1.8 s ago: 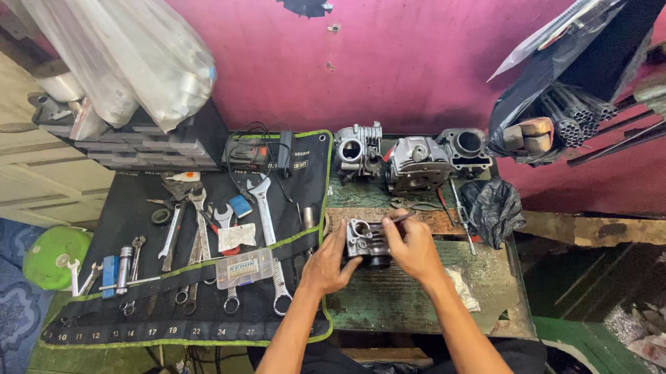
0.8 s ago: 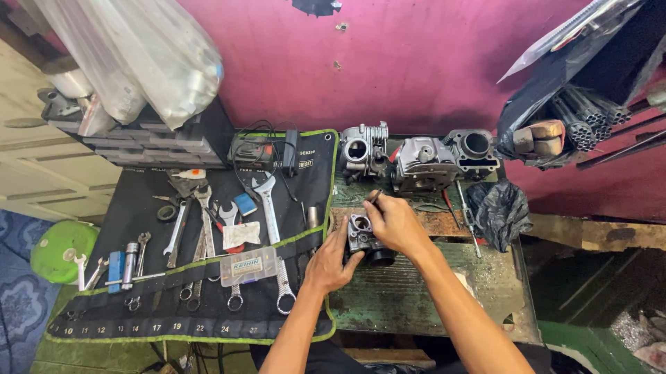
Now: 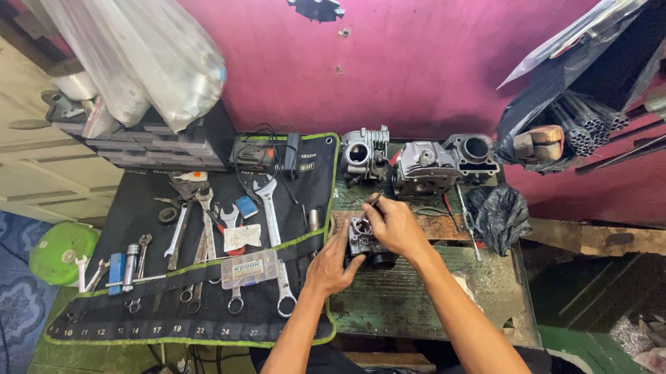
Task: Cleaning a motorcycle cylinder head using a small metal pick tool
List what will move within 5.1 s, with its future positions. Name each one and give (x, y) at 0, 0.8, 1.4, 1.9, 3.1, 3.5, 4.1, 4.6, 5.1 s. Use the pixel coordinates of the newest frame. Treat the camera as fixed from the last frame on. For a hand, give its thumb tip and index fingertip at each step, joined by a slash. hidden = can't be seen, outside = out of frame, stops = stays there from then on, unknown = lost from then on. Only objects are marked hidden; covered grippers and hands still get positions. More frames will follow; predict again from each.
finned metal engine cylinder block: (369, 242) (371, 242) (368, 243) (369, 241) (370, 242) (370, 243) (367, 245) (373, 256) (378, 256)
thin metal pick tool: (375, 202) (382, 203) (376, 204) (373, 200) (365, 196) (368, 203) (365, 207) (369, 220) (405, 245)
left hand: (364, 256)/(347, 219) (364, 257)/(348, 219) (364, 255)/(346, 219) (363, 253)/(345, 219) (364, 255)/(345, 219) (363, 255)/(346, 219) (360, 260)/(345, 222) (369, 273)/(354, 232) (373, 279)/(359, 236)
right hand: (368, 208)/(366, 210) (379, 209)/(377, 209) (370, 211)/(366, 212) (367, 207)/(365, 208) (360, 204)/(363, 207) (365, 212)/(368, 217) (362, 220)/(366, 225) (366, 226)/(366, 228) (395, 251)/(389, 253)

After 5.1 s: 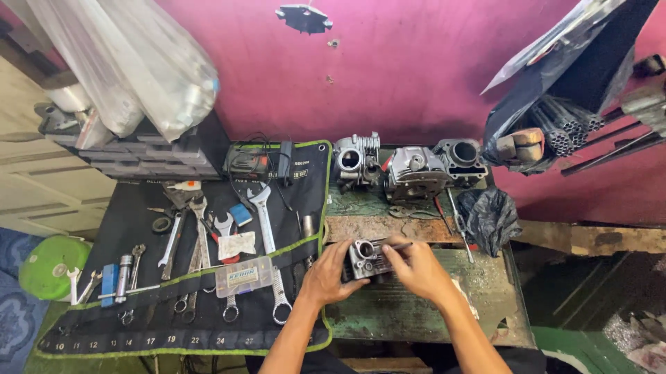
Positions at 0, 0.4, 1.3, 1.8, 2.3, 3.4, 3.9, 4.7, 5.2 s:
thin metal pick tool: (396, 246) (390, 255) (385, 247) (383, 245) (384, 242) (399, 250) (386, 301) (398, 295) (380, 313)
right hand: (387, 252)/(381, 255) (381, 258)/(375, 257) (375, 252)/(375, 252) (374, 251)/(373, 255) (375, 248)/(374, 249) (384, 254)/(389, 265) (374, 297)/(371, 289) (384, 290)/(382, 279) (373, 312)/(375, 302)

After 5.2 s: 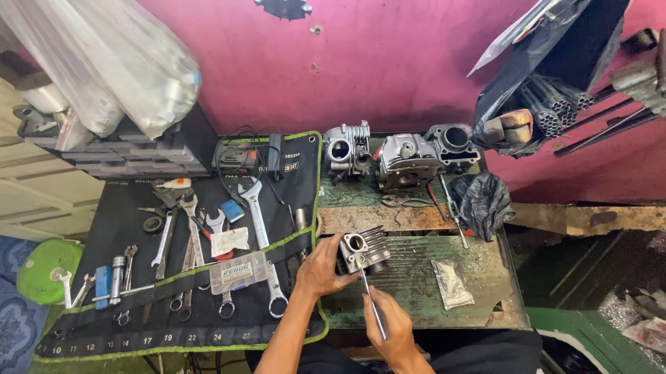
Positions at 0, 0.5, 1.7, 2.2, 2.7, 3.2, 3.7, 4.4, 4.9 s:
finned metal engine cylinder block: (364, 250) (364, 251) (361, 250) (359, 249) (361, 249) (360, 249) (357, 230) (374, 218) (364, 231)
thin metal pick tool: (373, 302) (367, 300) (378, 271) (372, 261) (374, 277) (413, 264) (419, 262) (457, 276) (458, 278)
left hand: (360, 273)/(342, 233) (361, 274)/(343, 234) (357, 272)/(342, 235) (357, 271)/(341, 232) (357, 270)/(339, 232) (358, 271)/(339, 229) (353, 235)/(325, 212) (381, 237)/(364, 201) (375, 289)/(365, 240)
right hand: (366, 302)/(368, 292) (363, 305)/(362, 294) (366, 270)/(359, 265) (358, 263)/(368, 275) (362, 279)/(364, 284) (401, 262)/(395, 263) (413, 263)/(407, 254) (452, 275)/(446, 268) (455, 275)/(448, 270)

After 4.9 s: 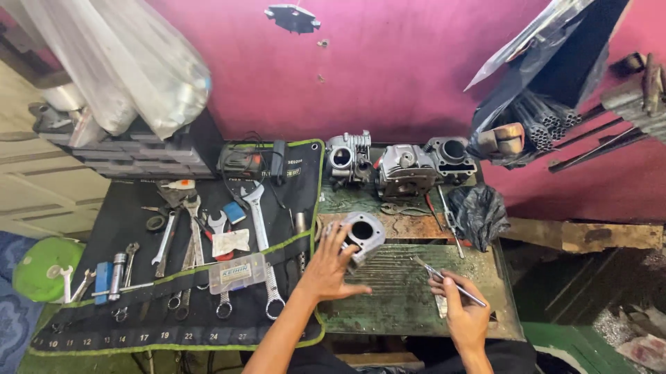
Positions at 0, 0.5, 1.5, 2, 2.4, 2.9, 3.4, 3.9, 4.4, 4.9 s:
finned metal engine cylinder block: (361, 235) (356, 236) (358, 252) (354, 250) (355, 239) stops
thin metal pick tool: (451, 283) (448, 283) (420, 264) (392, 239) (394, 234) (382, 268) (384, 255) (412, 248) (390, 251) (402, 246)
left hand: (370, 292)/(362, 243) (367, 260)/(325, 216) (350, 284)/(337, 230) (350, 275)/(334, 231) (348, 269)/(330, 220) stops
right hand: (448, 280)/(441, 275) (448, 282)/(439, 276) (411, 256)/(402, 244) (387, 229)/(383, 227) (390, 223)/(384, 208) (380, 274)/(377, 263) (379, 259)/(373, 248) (408, 244)/(406, 238) (382, 255)/(376, 248) (392, 244)/(388, 241)

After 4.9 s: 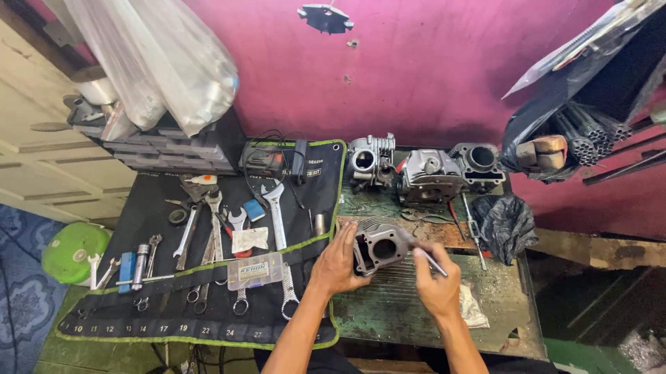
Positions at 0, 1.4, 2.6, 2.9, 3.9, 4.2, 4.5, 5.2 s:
thin metal pick tool: (428, 258) (435, 271) (423, 268) (420, 269) (411, 265) (422, 267) (425, 273) (412, 286)
right hand: (417, 254)/(413, 252) (431, 267)/(425, 268) (416, 265)/(410, 258) (413, 267)/(406, 258) (404, 267)/(398, 255) (414, 265)/(408, 258) (418, 272)/(411, 266) (405, 290)/(404, 267)

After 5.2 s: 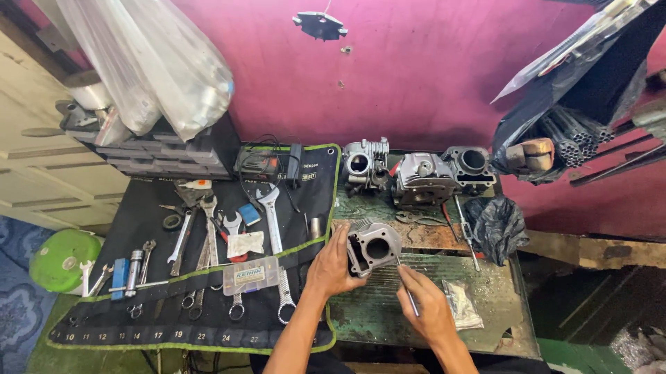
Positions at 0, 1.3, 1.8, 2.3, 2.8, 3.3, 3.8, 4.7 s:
thin metal pick tool: (407, 287) (406, 290) (392, 300) (392, 299) (384, 293) (385, 277) (382, 271) (393, 297)
right hand: (400, 291)/(399, 267) (400, 293)/(400, 275) (385, 302)/(383, 281) (385, 300)/(384, 278) (380, 296)/(374, 275) (377, 278)/(374, 258) (373, 272)/(370, 252) (388, 296)/(382, 283)

